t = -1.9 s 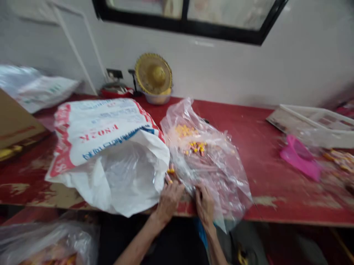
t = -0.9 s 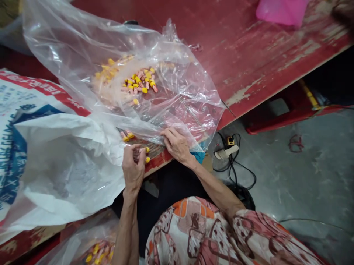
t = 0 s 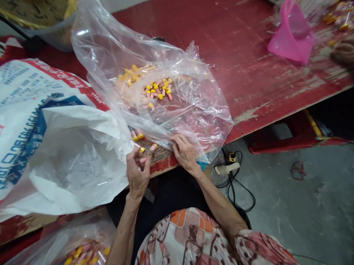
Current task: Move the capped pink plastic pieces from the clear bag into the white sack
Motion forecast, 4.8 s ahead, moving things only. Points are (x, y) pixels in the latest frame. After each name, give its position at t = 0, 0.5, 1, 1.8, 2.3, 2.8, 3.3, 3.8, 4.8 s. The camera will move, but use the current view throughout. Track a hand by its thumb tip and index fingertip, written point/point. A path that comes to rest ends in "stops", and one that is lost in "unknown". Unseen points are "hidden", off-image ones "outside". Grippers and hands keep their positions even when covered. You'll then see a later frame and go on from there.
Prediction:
pink plastic piece with yellow cap: (152, 149) (160, 150) (159, 148) hidden hidden hidden hidden hidden hidden
pink plastic piece with yellow cap: (140, 149) (136, 148) (136, 148) (147, 143) (152, 146) stops
pink plastic piece with yellow cap: (143, 160) (143, 160) (143, 160) (143, 160) (143, 160) (143, 160) (143, 160) (143, 160) (144, 150)
left hand: (150, 155)/(141, 148) (156, 152)/(157, 144) (164, 153)/(168, 151) (151, 145)/(151, 141) (154, 147)/(153, 144) (153, 144)/(142, 134) (152, 148)/(142, 135) (150, 153)/(139, 142) (149, 150)/(145, 147)

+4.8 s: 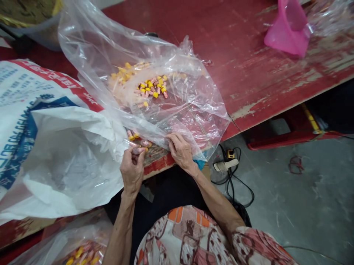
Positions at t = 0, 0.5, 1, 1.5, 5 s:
pink plastic piece with yellow cap: (141, 150) (134, 146) (130, 149) (133, 148) hidden
left hand: (145, 149)/(141, 147) (128, 145)/(122, 137) (128, 146)/(126, 142) (133, 149)/(133, 144) (136, 132)/(136, 131)

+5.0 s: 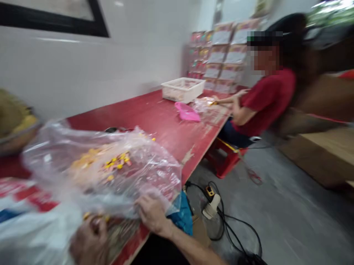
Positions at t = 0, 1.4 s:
left hand: (99, 217)/(99, 215) (91, 229)/(92, 220)
right hand: (137, 210)/(132, 209) (114, 224)/(111, 219)

